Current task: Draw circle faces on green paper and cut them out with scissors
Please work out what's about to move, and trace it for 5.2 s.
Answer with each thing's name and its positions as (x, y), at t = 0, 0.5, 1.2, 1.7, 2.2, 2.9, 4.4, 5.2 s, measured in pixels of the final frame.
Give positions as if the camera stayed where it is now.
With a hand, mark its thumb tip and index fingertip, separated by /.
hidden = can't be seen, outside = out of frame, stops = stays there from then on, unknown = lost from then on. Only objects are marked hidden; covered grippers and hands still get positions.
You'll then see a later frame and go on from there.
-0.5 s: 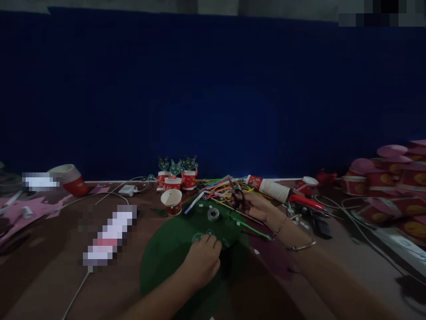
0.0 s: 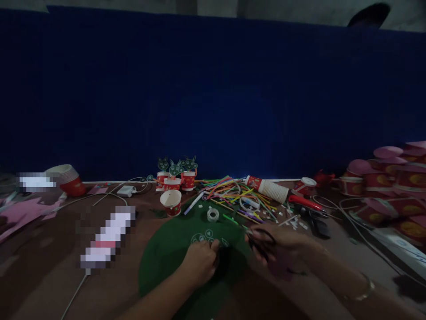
black-handled scissors: (256, 237) (244, 256) (245, 260) (247, 255) (224, 236) (227, 236) (224, 236) (229, 235)
green paper with drawn circle faces: (217, 240) (217, 241) (218, 240) (212, 224) (204, 209) (209, 214) (207, 215) (210, 218)
left hand: (214, 255)/(216, 251) (212, 258)/(217, 254) (213, 256)/(218, 256) (231, 272)/(223, 275) (204, 218)/(201, 235) (206, 221)/(202, 226) (207, 220)/(204, 231) (210, 222)/(210, 221)
right hand: (250, 228)/(251, 240) (240, 251)/(240, 264) (238, 255)/(245, 266) (247, 250)/(241, 253) (216, 242)/(217, 238) (222, 240)/(218, 244) (217, 240)/(221, 244) (217, 237)/(220, 239)

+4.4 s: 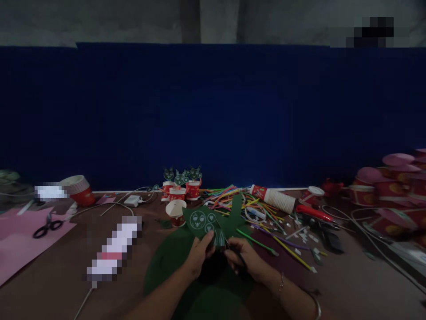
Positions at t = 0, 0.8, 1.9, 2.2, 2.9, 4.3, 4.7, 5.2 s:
black-handled scissors: (230, 248) (236, 248) (231, 235) (224, 226) (217, 235) stops
green paper with drawn circle faces: (213, 226) (216, 228) (211, 225) (207, 216) (202, 216) stops
left hand: (213, 230)/(210, 243) (216, 233)/(216, 231) (209, 230)/(209, 233) (216, 224)/(214, 231) (206, 222)/(205, 233) (212, 222)/(214, 234) (212, 221)/(213, 234) (210, 220)/(214, 230)
right hand: (223, 252)/(227, 256) (223, 249)/(226, 251) (221, 231)/(225, 238) (217, 223)/(220, 229) (209, 244)/(211, 243) (210, 240)/(213, 242) stops

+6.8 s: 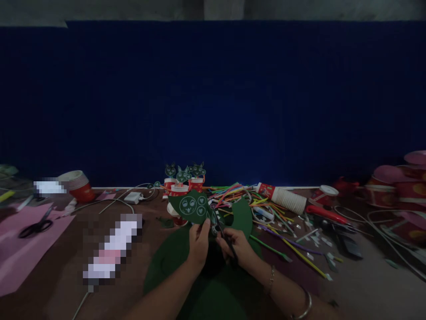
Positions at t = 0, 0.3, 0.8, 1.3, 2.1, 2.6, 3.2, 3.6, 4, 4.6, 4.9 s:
black-handled scissors: (223, 236) (223, 235) (223, 236) (236, 227) (234, 229) (224, 240) (227, 237) stops
green paper with drawn circle faces: (205, 212) (205, 211) (205, 211) (219, 214) (229, 205) (204, 197) (225, 204) (222, 204) stops
left hand: (209, 220)/(209, 231) (210, 220)/(209, 229) (207, 220)/(208, 228) (223, 231)/(224, 235) (216, 222)/(215, 226) (200, 216)/(201, 216) (213, 221)/(213, 225) (217, 224)/(216, 229) (219, 224)/(217, 231) (218, 224)/(219, 226) (217, 223)/(219, 219)
right hand: (214, 240)/(220, 245) (214, 239)/(219, 244) (213, 240)/(219, 244) (227, 225)/(228, 227) (225, 228)/(226, 232) (215, 247)/(218, 250) (218, 240)/(220, 242) (218, 238)/(220, 239) stops

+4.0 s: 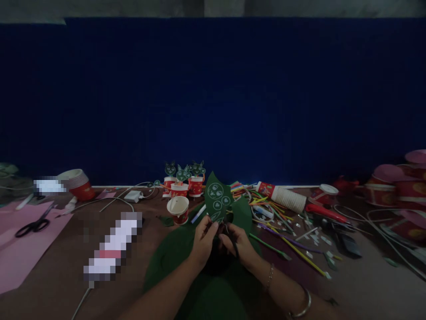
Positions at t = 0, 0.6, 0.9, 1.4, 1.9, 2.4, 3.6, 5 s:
green paper with drawn circle faces: (220, 202) (219, 201) (219, 201) (218, 200) (220, 201) (230, 209) (231, 215) (232, 214)
left hand: (219, 223)/(217, 230) (218, 222)/(219, 225) (217, 222)/(219, 218) (217, 221)/(218, 218) (216, 220)/(216, 220) (209, 214)/(209, 221) (211, 215)/(210, 224) (213, 214)/(209, 221)
right hand: (219, 235)/(221, 237) (219, 235)/(222, 239) (220, 235)/(222, 239) (219, 235)/(222, 240) (219, 234)/(222, 239) (216, 240)/(220, 244) (214, 243)/(218, 246) (216, 239)/(223, 246)

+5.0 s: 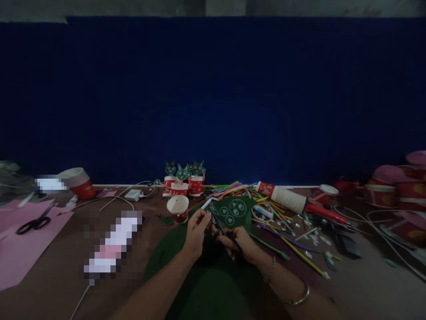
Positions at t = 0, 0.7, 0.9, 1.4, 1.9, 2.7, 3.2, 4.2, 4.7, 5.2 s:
black-handled scissors: (225, 232) (227, 233) (228, 232) (228, 232) (230, 233) (236, 225) (235, 222) (239, 219) (226, 231) (227, 231)
green paper with drawn circle faces: (231, 213) (231, 216) (232, 216) (232, 217) (231, 218) (229, 211) (227, 211) (208, 209) stops
left hand: (212, 214)/(208, 221) (212, 215)/(206, 219) (212, 214)/(206, 219) (211, 216)/(206, 220) (211, 218)/(204, 221) (214, 225)/(207, 225) (216, 246)/(227, 240) (213, 216)/(214, 222) (213, 215)/(212, 218) (215, 216)/(216, 219)
right hand: (215, 238)/(222, 246) (219, 238)/(222, 241) (220, 238)/(222, 242) (222, 238)/(219, 238) (223, 240)/(219, 241) (226, 225)/(235, 241) (231, 224)/(239, 237) (231, 218)/(230, 210) (218, 237)/(218, 235) (218, 235)/(218, 234)

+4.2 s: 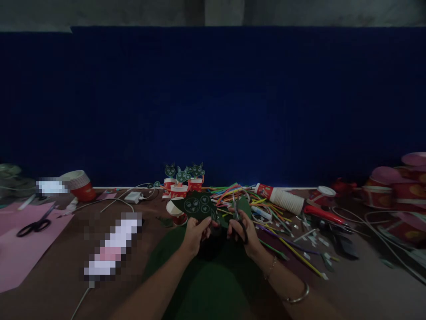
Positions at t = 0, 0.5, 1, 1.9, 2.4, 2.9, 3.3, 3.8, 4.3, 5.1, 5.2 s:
black-handled scissors: (238, 220) (225, 233) stops
left hand: (213, 217)/(213, 224) (212, 216)/(211, 220) (215, 217)/(216, 220) (216, 219)/(218, 226) (217, 218)/(218, 227) (217, 219)/(218, 230) (218, 218)/(219, 234) (217, 219)/(218, 230) (217, 218)/(219, 229) (215, 217)/(215, 216) (215, 217)/(215, 219)
right hand: (230, 219)/(229, 212) (217, 239)/(217, 237) (217, 237)/(217, 236) (217, 237)/(218, 236) (217, 237)/(217, 236) (217, 236)/(219, 237) stops

